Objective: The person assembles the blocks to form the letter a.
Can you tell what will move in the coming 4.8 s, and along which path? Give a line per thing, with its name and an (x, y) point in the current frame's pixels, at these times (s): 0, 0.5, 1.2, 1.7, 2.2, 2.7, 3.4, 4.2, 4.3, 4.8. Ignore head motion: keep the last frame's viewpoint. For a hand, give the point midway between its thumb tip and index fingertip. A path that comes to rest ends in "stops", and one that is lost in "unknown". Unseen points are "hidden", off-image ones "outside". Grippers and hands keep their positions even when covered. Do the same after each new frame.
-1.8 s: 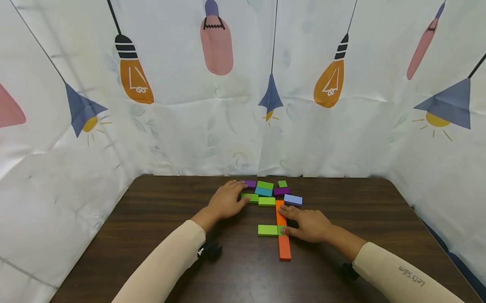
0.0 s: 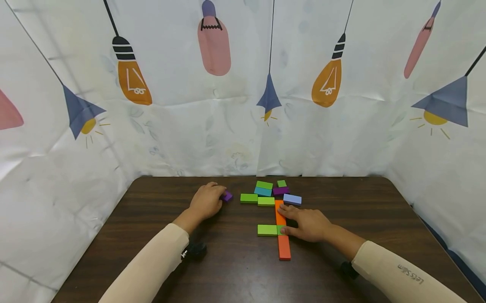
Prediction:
purple rectangular block: (226, 196) (225, 203) (237, 218) (244, 226) (247, 229) stops
left hand: (215, 197) (216, 205) (231, 221) (238, 229) (242, 232) (242, 233) (244, 233) (249, 204) (250, 203) (256, 201)

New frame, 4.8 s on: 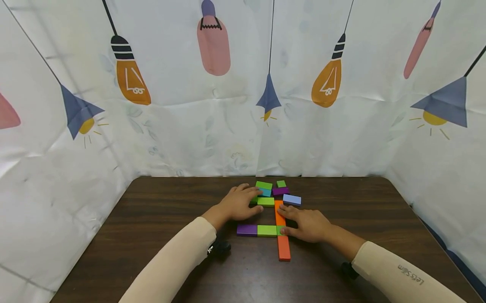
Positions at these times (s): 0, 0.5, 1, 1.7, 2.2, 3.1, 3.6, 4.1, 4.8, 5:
teal rectangular block: (264, 192) (261, 192) (255, 190) (240, 187) (232, 190) (226, 198) (225, 199) (222, 205) (228, 220) (229, 225)
left hand: (256, 201) (253, 199) (246, 198) (230, 193) (220, 195) (217, 204) (215, 203) (214, 208) (219, 225) (220, 231)

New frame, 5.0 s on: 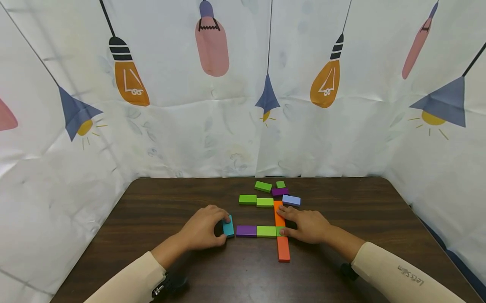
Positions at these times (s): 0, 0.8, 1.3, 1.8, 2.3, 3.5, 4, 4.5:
teal rectangular block: (229, 226) (230, 243) stops
left hand: (219, 232) (222, 248) (223, 250) (223, 249) (223, 225) unknown

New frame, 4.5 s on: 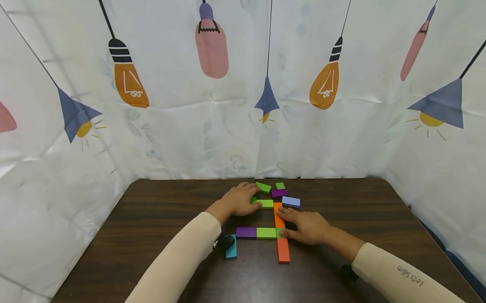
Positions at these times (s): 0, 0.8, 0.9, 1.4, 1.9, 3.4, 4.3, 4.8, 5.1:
green rectangular block: (263, 188) (248, 185) (245, 185) (234, 186) (228, 192) (226, 211) (232, 231) (236, 245) (237, 251)
left hand: (255, 198) (243, 195) (240, 194) (227, 195) (218, 201) (216, 216) (221, 240) (225, 254) (226, 261)

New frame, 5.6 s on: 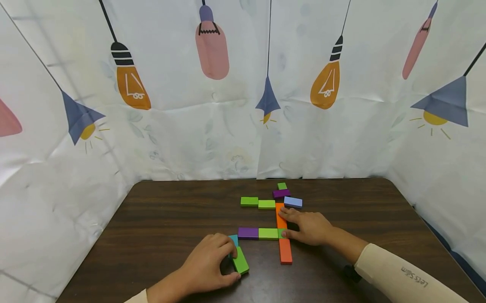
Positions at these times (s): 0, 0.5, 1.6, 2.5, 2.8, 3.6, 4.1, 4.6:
green rectangular block: (240, 261) (240, 268) (243, 272) stops
left hand: (230, 271) (230, 278) (229, 278) (233, 270) (231, 269) (228, 277) (226, 280) (228, 271)
right hand: (273, 225) (273, 225) (273, 225) (273, 225) (273, 225) (273, 224) (289, 206) (291, 205)

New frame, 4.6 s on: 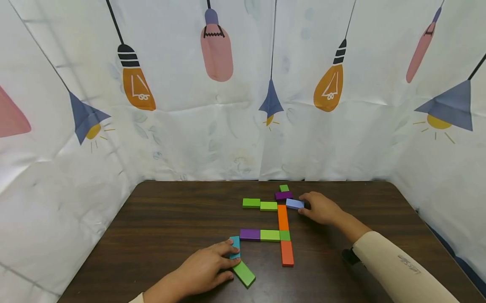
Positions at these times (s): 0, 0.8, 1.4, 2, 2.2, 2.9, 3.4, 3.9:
light periwinkle-blue rectangular block: (295, 204) (299, 205) (298, 211) (290, 224) (286, 231) (279, 246) (275, 257) (273, 265)
right hand: (293, 207) (298, 209) (297, 216) (289, 230) (286, 236) (278, 251) (274, 260) (272, 270)

